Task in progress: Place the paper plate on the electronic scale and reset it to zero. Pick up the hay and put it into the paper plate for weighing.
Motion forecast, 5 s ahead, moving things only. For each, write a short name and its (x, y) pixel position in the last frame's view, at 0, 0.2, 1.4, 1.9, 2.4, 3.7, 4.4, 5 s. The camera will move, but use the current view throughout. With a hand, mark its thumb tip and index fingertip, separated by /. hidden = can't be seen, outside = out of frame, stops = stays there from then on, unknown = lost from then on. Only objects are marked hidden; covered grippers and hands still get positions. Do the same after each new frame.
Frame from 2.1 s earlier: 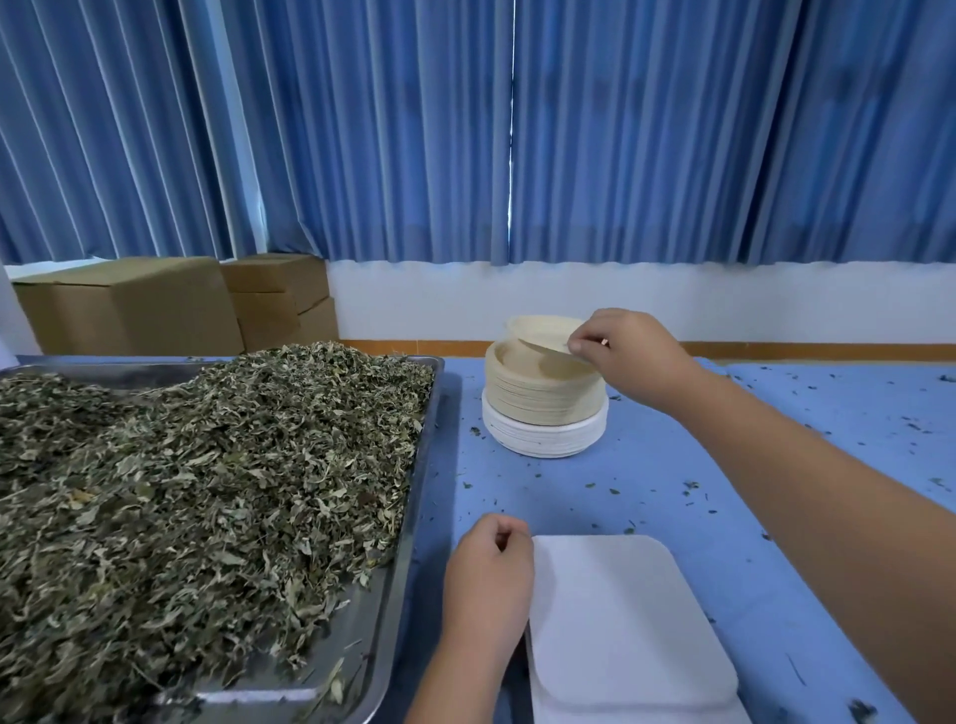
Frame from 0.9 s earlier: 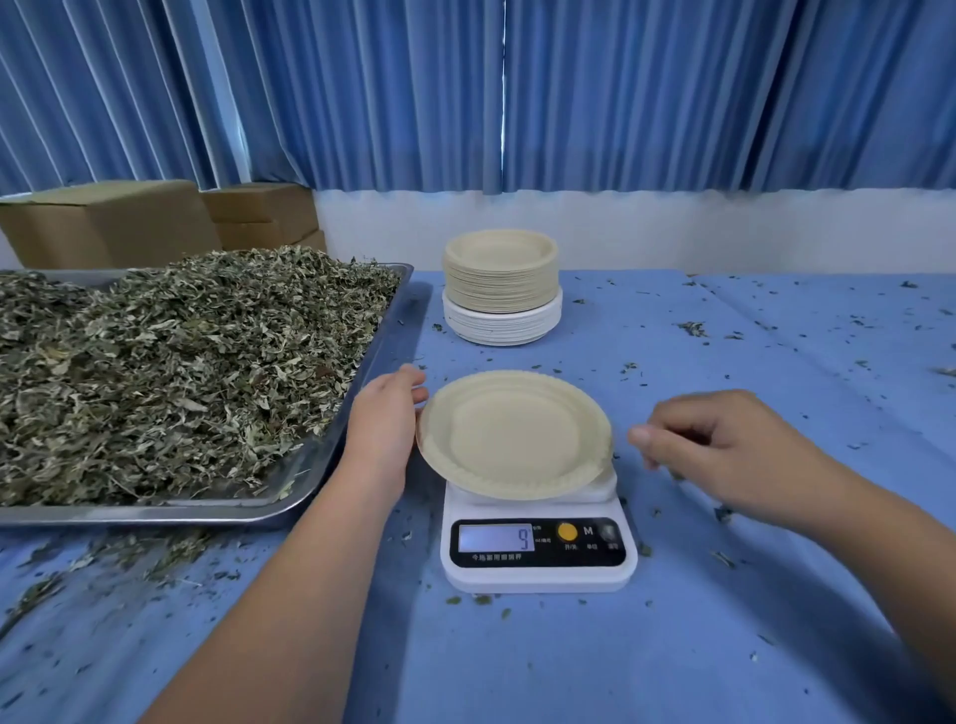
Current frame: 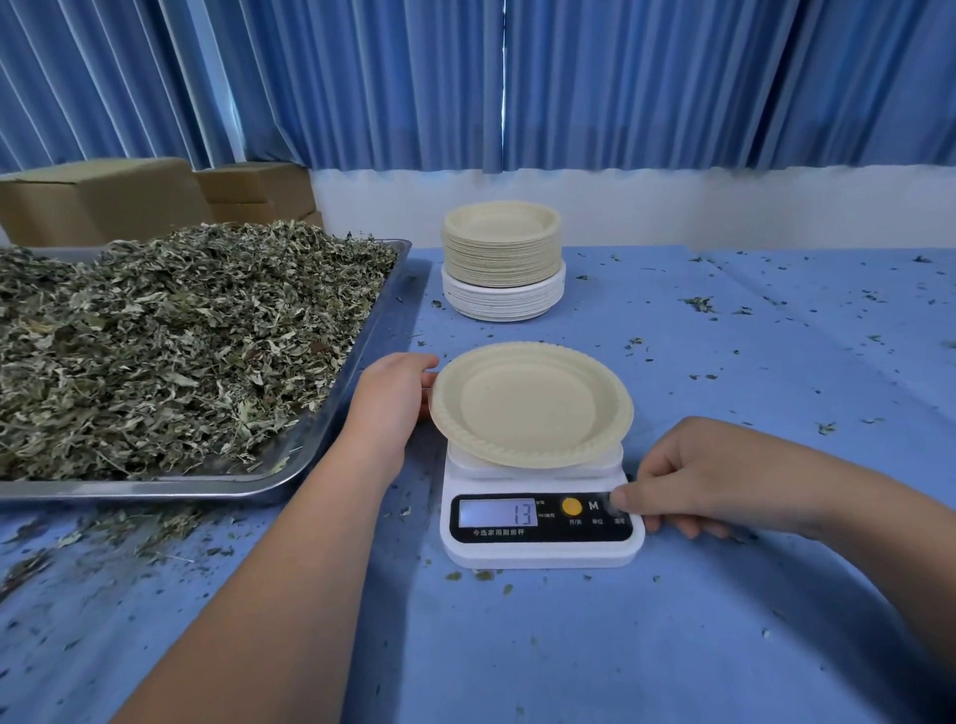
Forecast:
handful of dried hay: hidden hidden hidden hidden hidden (274, 293) (402, 272) (521, 388)
left hand: (431, 361)/(437, 363) (429, 362)/(437, 361) (404, 304)/(422, 306) (312, 384)/(277, 334) (334, 369)/(297, 311) (287, 271)/(256, 264) (442, 217)/(420, 236) (581, 341)/(557, 334)
right hand: (602, 502)/(657, 532) (605, 509)/(649, 532) (640, 339)/(637, 379) (608, 350)/(600, 382) (606, 357)/(620, 392) (604, 358)/(628, 392) (601, 361)/(625, 393) (600, 358)/(610, 387)

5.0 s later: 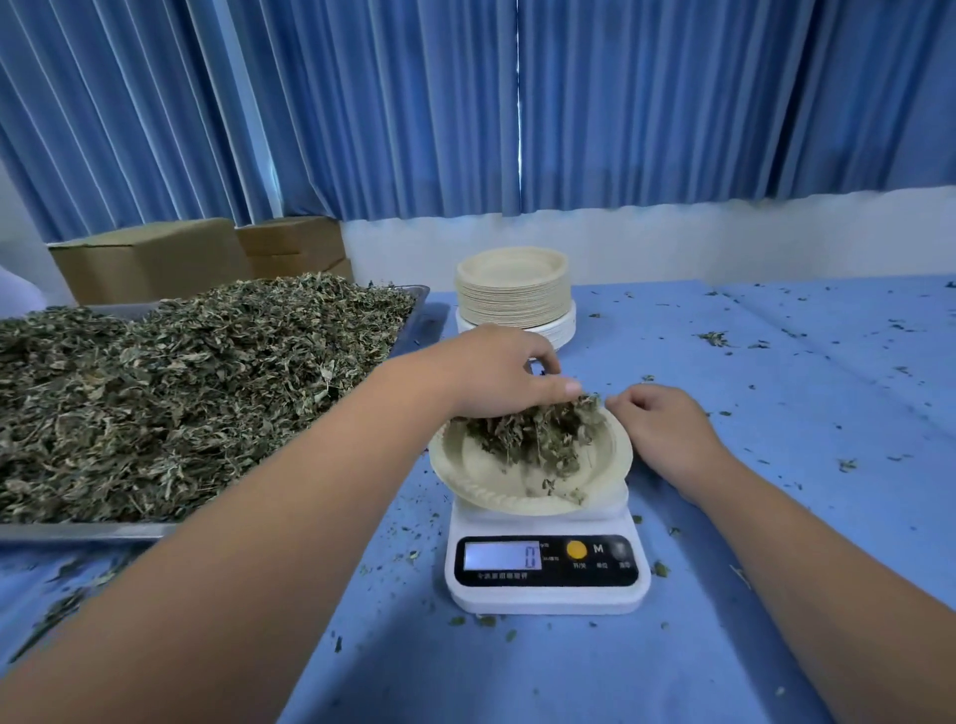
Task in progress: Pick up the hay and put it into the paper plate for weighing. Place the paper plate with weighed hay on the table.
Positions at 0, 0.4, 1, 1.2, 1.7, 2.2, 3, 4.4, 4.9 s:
beige paper plate: (530, 460) (530, 460) (530, 460) (530, 460) (532, 457) (543, 441) (636, 334) (630, 273) (631, 290)
handful of dried hay: (530, 428) (528, 425) (528, 425) (528, 425) (528, 425) (538, 408) (633, 322) (636, 269) (631, 280)
left hand: (582, 382)/(561, 376) (542, 349)/(540, 363) (405, 401)/(420, 409) (420, 413)/(432, 419) (432, 428)/(421, 415) (438, 439)/(461, 453) (565, 309)/(579, 299) (578, 210)/(583, 214) (561, 203)/(569, 203)
right hand: (608, 397)/(620, 426) (609, 396)/(618, 429) (609, 397)/(621, 431) (612, 399)/(616, 430) (618, 400)/(613, 424) (622, 398)/(611, 410) (708, 346)/(698, 347) (644, 289)/(647, 281) (658, 295)/(657, 291)

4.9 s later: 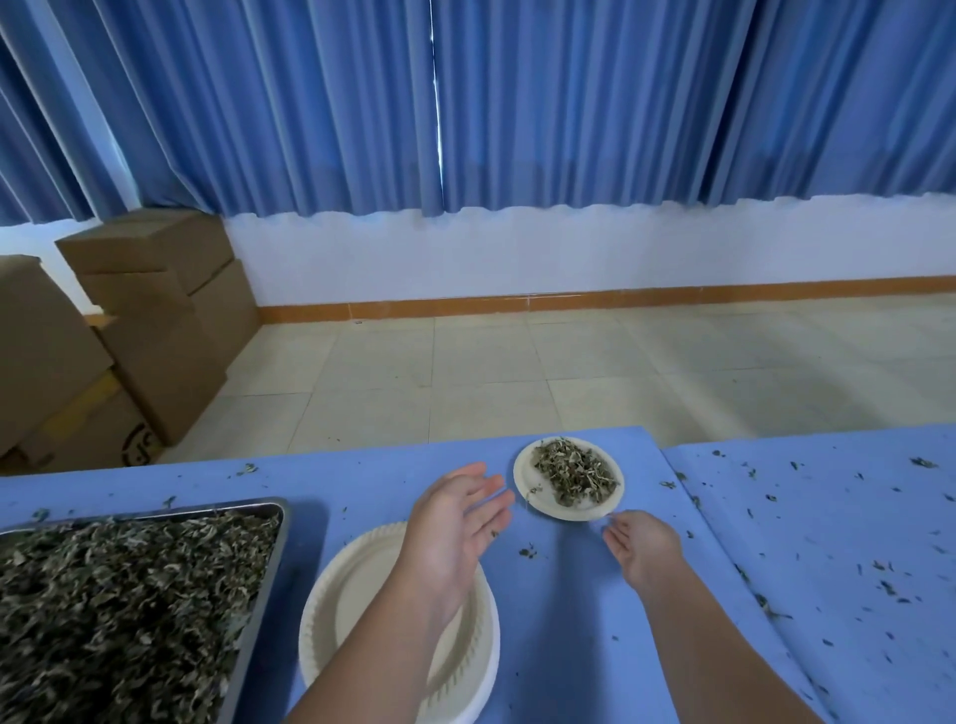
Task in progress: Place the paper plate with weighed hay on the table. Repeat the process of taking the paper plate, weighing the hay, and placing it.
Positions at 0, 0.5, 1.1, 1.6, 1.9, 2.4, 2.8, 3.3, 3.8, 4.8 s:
beige paper plate: (381, 609) (381, 609) (381, 609) (381, 609) (379, 618) (372, 621) outside outside outside outside
left hand: (474, 481)/(488, 469) (441, 614)/(459, 602) outside outside outside outside outside outside outside outside
right hand: (609, 525)/(608, 523) (555, 569)/(553, 576) outside outside/(386, 672) outside (382, 722)/(382, 707) outside outside outside outside

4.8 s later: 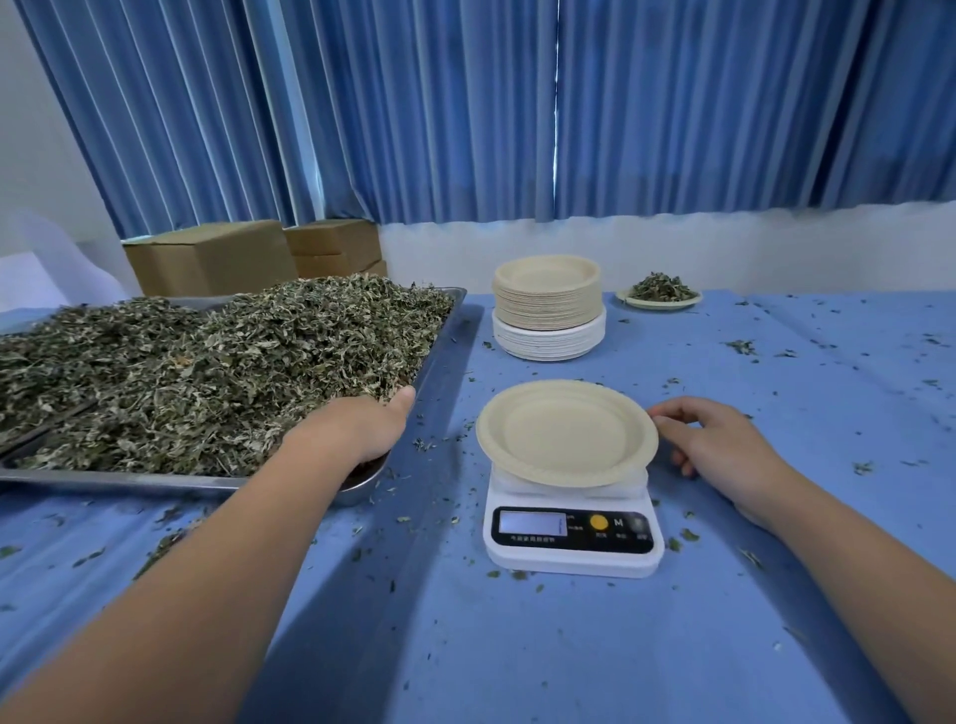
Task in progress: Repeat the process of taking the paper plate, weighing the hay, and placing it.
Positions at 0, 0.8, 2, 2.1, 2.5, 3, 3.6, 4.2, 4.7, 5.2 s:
handful of dried hay: hidden (391, 405) (377, 341) (397, 311) (581, 380) (566, 424) stops
left hand: (407, 387)/(360, 403) (413, 402)/(379, 394) (403, 328)/(400, 330) (419, 300)/(411, 334) (606, 385)/(586, 388) (562, 382)/(561, 348) (517, 363)/(512, 382) (347, 451)/(340, 404) (362, 417)/(362, 405) (379, 410)/(378, 386)
right hand: (655, 418)/(640, 425) (626, 533)/(676, 555) (664, 420)/(667, 446) stops

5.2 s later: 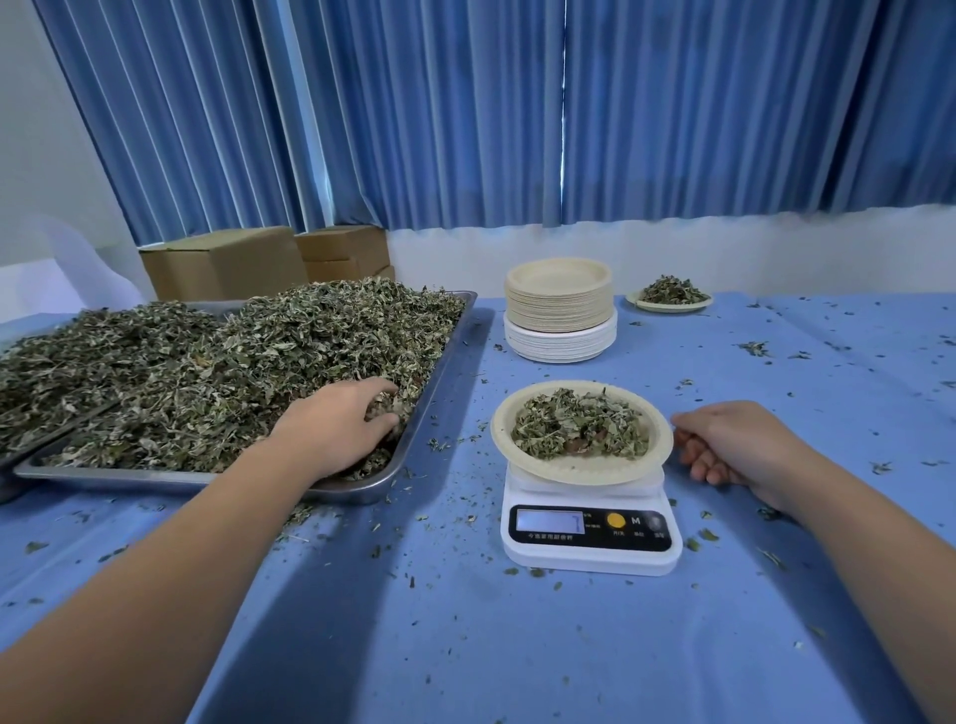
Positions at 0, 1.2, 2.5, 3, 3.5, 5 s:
beige paper plate: (581, 433) (608, 399) hidden (689, 327) stops
beige paper plate: (559, 278) (559, 278) (559, 278) (559, 278) (548, 276) (589, 433)
handful of dried hay: (578, 424) (604, 392) hidden (689, 323) stops
left hand: (395, 410)/(393, 387) (528, 357)/(533, 383) unknown
right hand: (673, 422)/(676, 449) (683, 403)/(671, 405) unknown

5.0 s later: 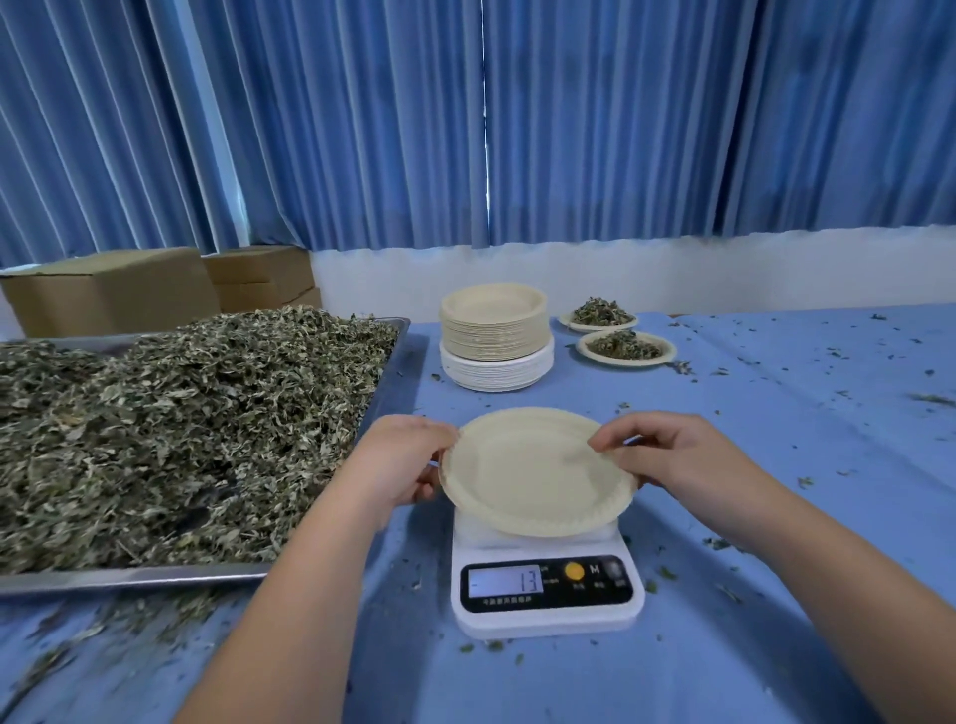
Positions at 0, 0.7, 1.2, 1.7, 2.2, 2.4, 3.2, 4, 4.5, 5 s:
handful of dried hay: hidden hidden hidden hidden hidden hidden hidden (289, 497) (357, 379) (560, 417)
left hand: (457, 437)/(466, 444) (443, 426)/(443, 448) (447, 424)/(453, 459) (456, 434)/(455, 430) (346, 368)/(359, 375) (323, 427)/(282, 435) (351, 496)/(342, 476) (337, 490)/(313, 516) (390, 351)/(365, 399) (602, 428)/(574, 404)
right hand: (611, 455)/(593, 452) (646, 429)/(629, 427) (617, 421)/(612, 427) (597, 438)/(589, 428) (619, 396)/(604, 428) (619, 397)/(604, 426) (617, 400)/(601, 428) stops

